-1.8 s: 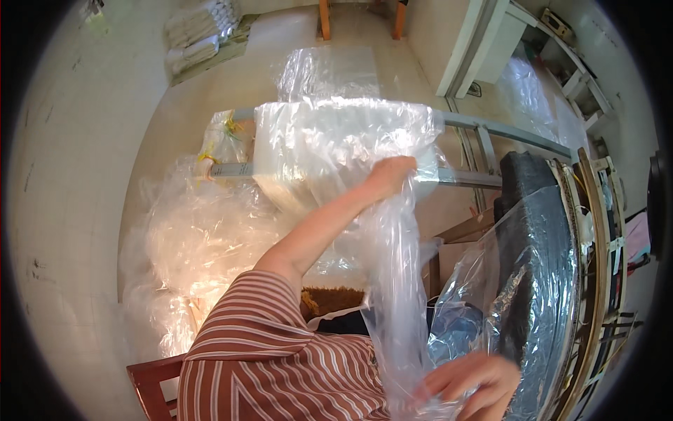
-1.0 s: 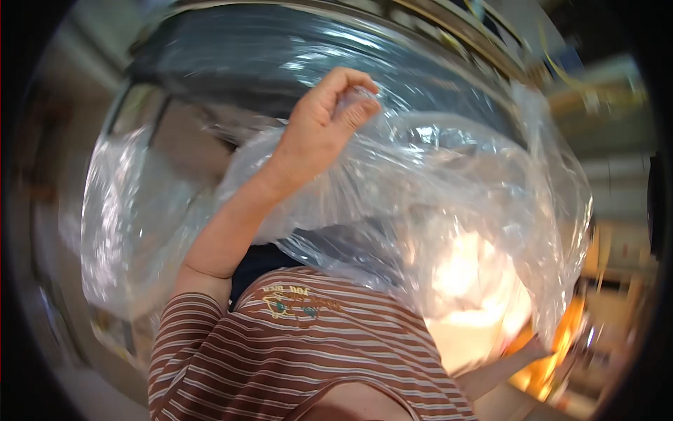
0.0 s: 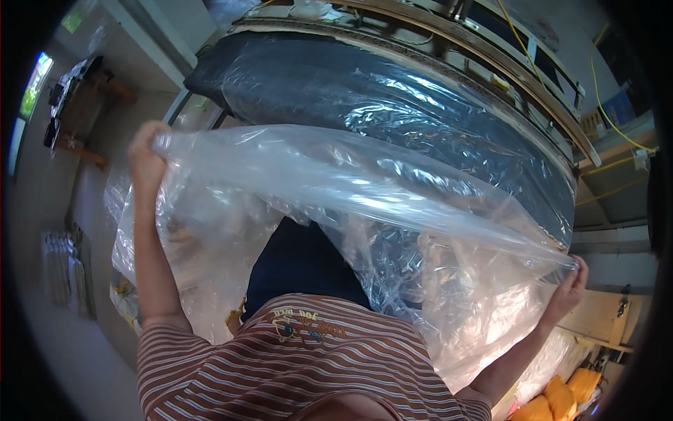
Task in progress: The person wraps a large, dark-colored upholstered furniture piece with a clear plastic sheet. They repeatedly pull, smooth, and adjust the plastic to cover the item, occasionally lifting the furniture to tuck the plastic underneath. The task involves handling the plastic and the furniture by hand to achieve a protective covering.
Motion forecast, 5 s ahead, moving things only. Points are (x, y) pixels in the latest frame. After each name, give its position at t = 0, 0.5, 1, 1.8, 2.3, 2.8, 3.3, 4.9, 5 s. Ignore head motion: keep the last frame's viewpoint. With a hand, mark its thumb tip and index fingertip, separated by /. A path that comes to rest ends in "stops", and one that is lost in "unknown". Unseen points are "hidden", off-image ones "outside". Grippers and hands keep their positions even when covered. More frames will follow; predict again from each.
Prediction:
large clear plastic sheet: (368, 205) (361, 191) (386, 210) (357, 152) (351, 159) (363, 162) (440, 203) (424, 175) (424, 175)
left hand: (165, 150)/(168, 135) (211, 119)/(212, 118) (284, 110)/(298, 87) (252, 32)/(256, 30) (243, 50)/(239, 51) (254, 45)/(251, 45) (230, 48)/(227, 49) (232, 25)/(231, 27) (234, 24)/(233, 26)
right hand: (573, 266)/(572, 256) (565, 216)/(567, 229) (556, 216)/(557, 229) (553, 220)/(553, 227) (560, 254)/(562, 247) (552, 286)/(548, 286) (570, 196)/(569, 194) (565, 160)/(565, 162) (565, 159)/(566, 162)

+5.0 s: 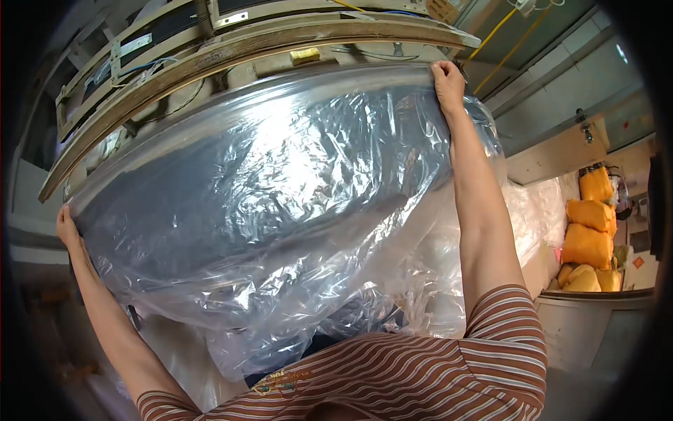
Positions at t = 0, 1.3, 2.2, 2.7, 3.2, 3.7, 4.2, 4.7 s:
large clear plastic sheet: (300, 210) (334, 238) (360, 305) (404, 305) (385, 231) (317, 246) (233, 284) (211, 298)
left hand: (65, 204)/(67, 204) (78, 187)/(71, 173) unknown
right hand: (433, 64)/(436, 65) (448, 123)/(457, 139) (412, 243)/(413, 240) (545, 277)/(545, 277) (500, 156)/(509, 132) (454, 106)/(453, 91) (312, 81)/(314, 76) (141, 301)/(143, 290)

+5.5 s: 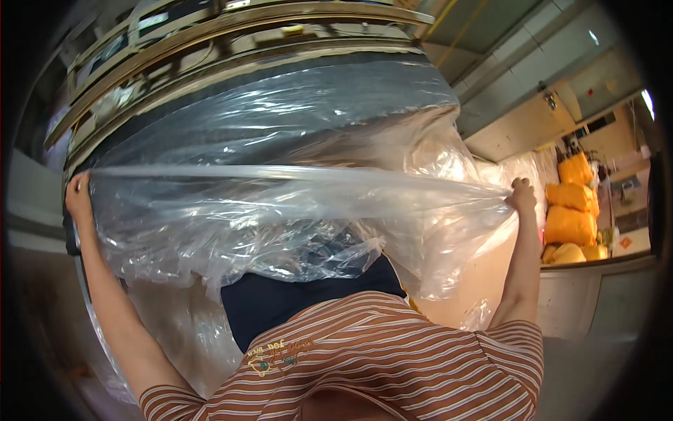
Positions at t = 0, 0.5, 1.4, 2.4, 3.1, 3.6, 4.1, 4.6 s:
large clear plastic sheet: (305, 195) (338, 182) (313, 191) (339, 175) (334, 171) (337, 180) (294, 152) (295, 148)
left hand: (85, 174)/(82, 173) (74, 184)/(71, 189) (71, 189)/(67, 194) (63, 198)/(62, 202) (42, 267)/(41, 261) (63, 298)/(63, 293) (29, 248)/(31, 239) (58, 182)/(59, 181)
right hand: (511, 200)/(514, 186) (468, 152)/(466, 133) (432, 162)/(433, 142) (455, 78)/(454, 80) (423, 74)/(429, 78) (422, 75)/(425, 76) (447, 27)/(442, 26) (416, 45)/(417, 48)

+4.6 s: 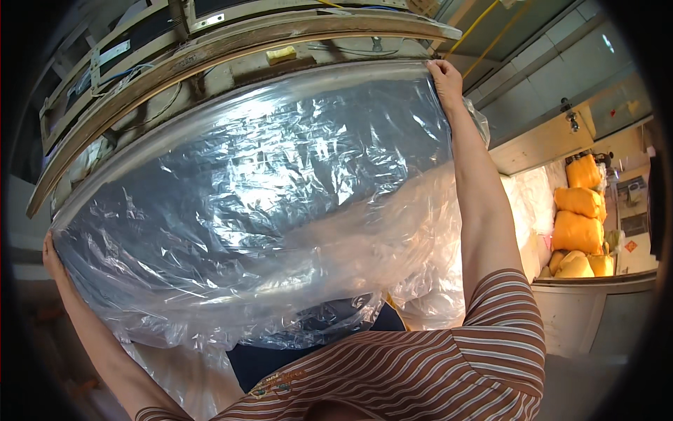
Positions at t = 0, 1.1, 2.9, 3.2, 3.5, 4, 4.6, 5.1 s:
large clear plastic sheet: (284, 205) (286, 202) (389, 257) (413, 224) (357, 230) (254, 260) (222, 293) (245, 326)
left hand: (48, 233)/(50, 229) (36, 243)/(38, 240) unknown
right hand: (429, 63)/(429, 65) (424, 67)/(430, 71) (527, 229)/(530, 229) (558, 87)/(559, 81) (441, 107)/(442, 97) (450, 76)/(457, 70) (90, 272)/(97, 271) (616, 321)/(601, 324)

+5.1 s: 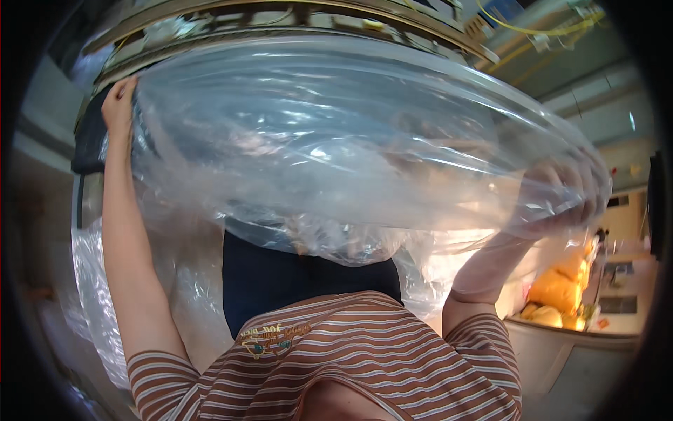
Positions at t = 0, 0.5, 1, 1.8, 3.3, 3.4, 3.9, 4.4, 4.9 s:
large clear plastic sheet: (326, 163) (342, 153) (350, 148) (358, 164) (333, 130) (329, 129) (341, 122) (326, 163) (399, 170)
left hand: (134, 79)/(132, 81) (113, 113)/(108, 115) (111, 116)/(106, 119) (41, 191)/(43, 192) (108, 75)/(104, 85) (95, 80)/(97, 85) (78, 86)/(78, 85) (25, 230)/(27, 222) (354, 77)/(362, 66)
right hand: (599, 187)/(588, 178) (466, 94)/(471, 83) (474, 102)/(478, 88) (431, 99)/(436, 86) (454, 65)/(464, 70) (456, 63)/(464, 68) (467, 64)/(465, 71) (412, 91)/(408, 90) (428, 127)/(432, 103)

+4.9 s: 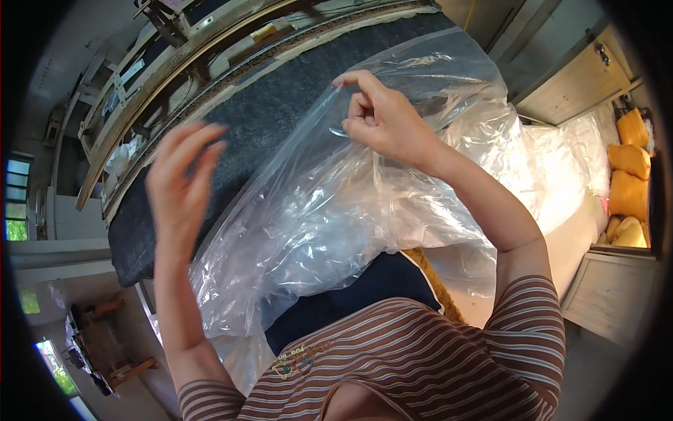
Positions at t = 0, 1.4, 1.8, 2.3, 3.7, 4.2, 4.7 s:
large clear plastic sheet: (336, 200) (369, 166) (356, 162) (259, 224) (295, 236) (331, 182) (311, 189)
left hand: (220, 148)/(219, 132) (112, 254)/(111, 255) (109, 267)/(107, 268) (109, 243)/(109, 242) (119, 217)/(119, 218) (110, 286)/(109, 288) (108, 291)/(108, 292)
right hand: (353, 125)/(345, 89) (543, 7)/(549, 5) (438, 30)/(445, 13) (462, 20)/(467, 24) (620, 109)/(614, 97) (457, 69)/(467, 44) (419, 27)/(418, 7)

